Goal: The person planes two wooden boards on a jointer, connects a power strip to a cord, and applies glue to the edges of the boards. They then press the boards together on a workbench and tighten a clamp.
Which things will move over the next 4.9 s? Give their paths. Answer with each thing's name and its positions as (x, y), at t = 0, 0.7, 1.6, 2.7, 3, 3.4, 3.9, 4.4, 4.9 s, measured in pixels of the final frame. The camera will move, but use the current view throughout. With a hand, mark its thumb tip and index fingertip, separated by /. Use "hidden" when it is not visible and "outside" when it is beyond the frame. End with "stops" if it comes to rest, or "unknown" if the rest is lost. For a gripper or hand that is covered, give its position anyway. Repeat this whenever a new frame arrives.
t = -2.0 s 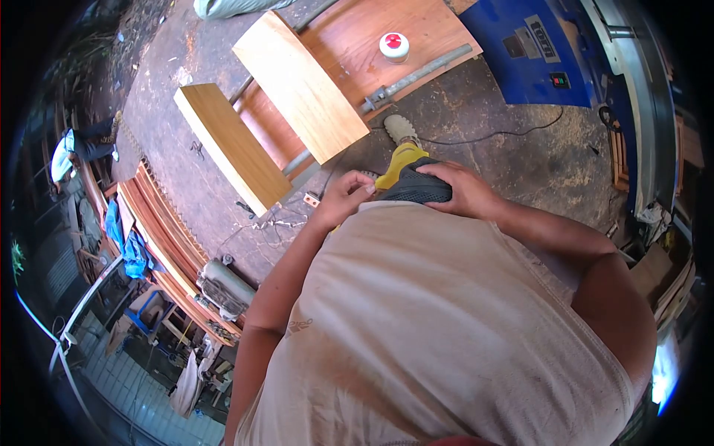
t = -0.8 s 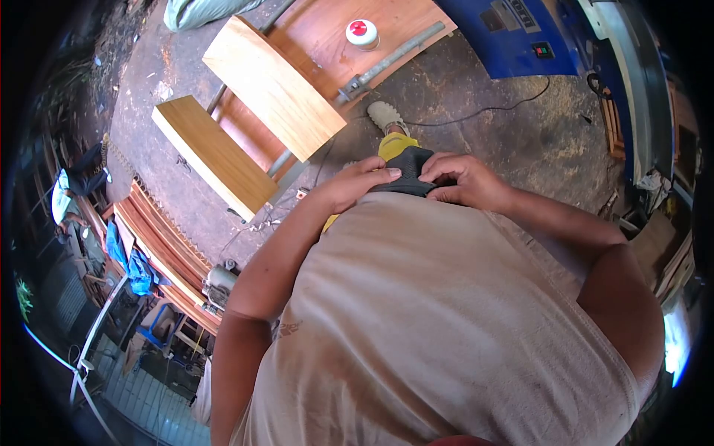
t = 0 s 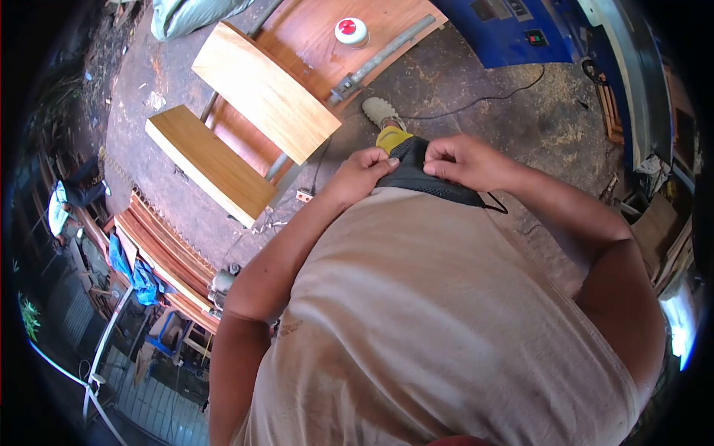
left hand: (397, 163)/(387, 175) (386, 162)/(380, 169) (381, 171)/(371, 159) (384, 187)/(372, 156) (382, 178)/(370, 154) (380, 196)/(372, 157) (377, 191)/(370, 156) (330, 184)/(332, 168) (293, 267)/(295, 267)
right hand: (426, 174)/(435, 172) (415, 171)/(414, 173) (410, 155)/(407, 136) (408, 143)/(408, 124) (404, 148)/(404, 128) (403, 170)/(399, 147) (407, 200)/(389, 162) (379, 173)/(375, 146) (455, 150)/(466, 143)

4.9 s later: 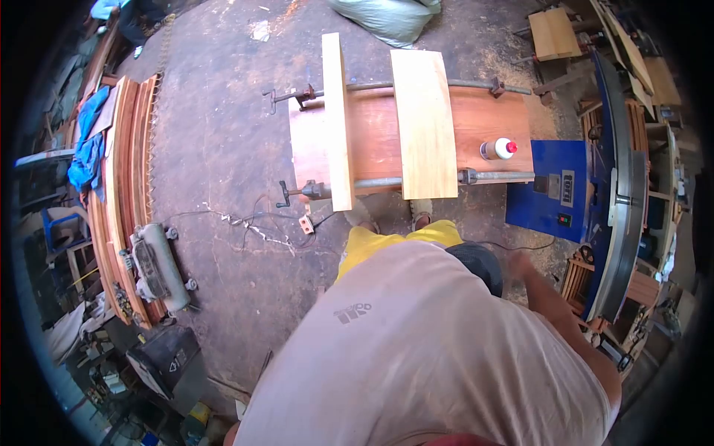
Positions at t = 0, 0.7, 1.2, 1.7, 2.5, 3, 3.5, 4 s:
left hand: (329, 279)/(326, 281) (333, 287)/(333, 290) (381, 219)/(380, 215) (309, 182)/(312, 180) (364, 204)/(324, 191) (359, 200)/(329, 186) stops
right hand: (503, 262)/(509, 261) (512, 291)/(512, 278) (502, 201)/(501, 187) (446, 141)/(453, 132) (359, 77)/(329, 70) (359, 77)/(328, 71) (352, 57)/(323, 52) (345, 41)/(319, 34)

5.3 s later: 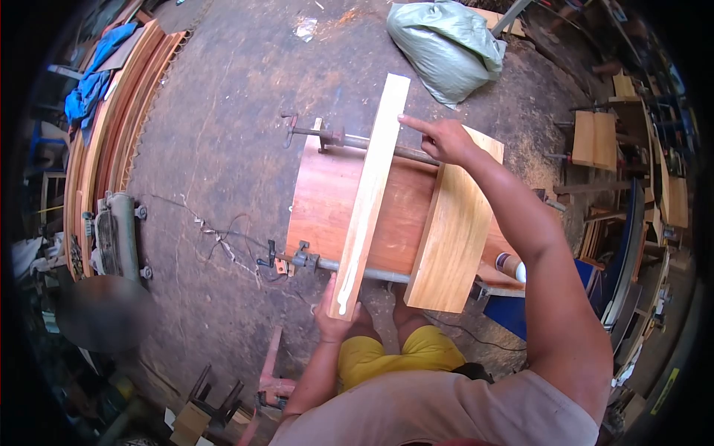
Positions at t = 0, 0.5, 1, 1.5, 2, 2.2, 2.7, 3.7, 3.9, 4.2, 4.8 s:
narrow wooden board with glued edge: (369, 198) (370, 198) (369, 200) (370, 200) (370, 198) (370, 199) (370, 198) (367, 199) (365, 204) (363, 212) (366, 205)
right hand: (426, 141)/(399, 117) (419, 129)/(388, 106) (420, 101)/(386, 79) (419, 94)/(387, 71) (417, 118)/(383, 95) (411, 136)/(371, 122) (427, 120)/(397, 93) (411, 189)/(375, 172) (408, 170)/(377, 147) (400, 191)/(359, 178) (403, 154)/(367, 139)

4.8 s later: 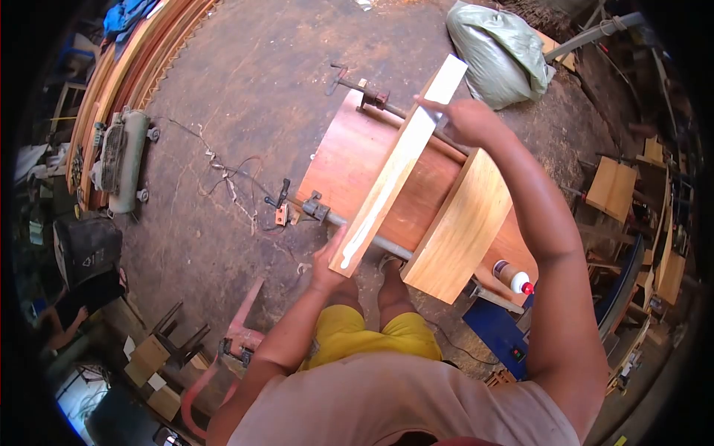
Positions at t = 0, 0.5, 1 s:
right hand: (447, 128)/(417, 104) (434, 141)/(398, 122) (466, 118)/(440, 81)

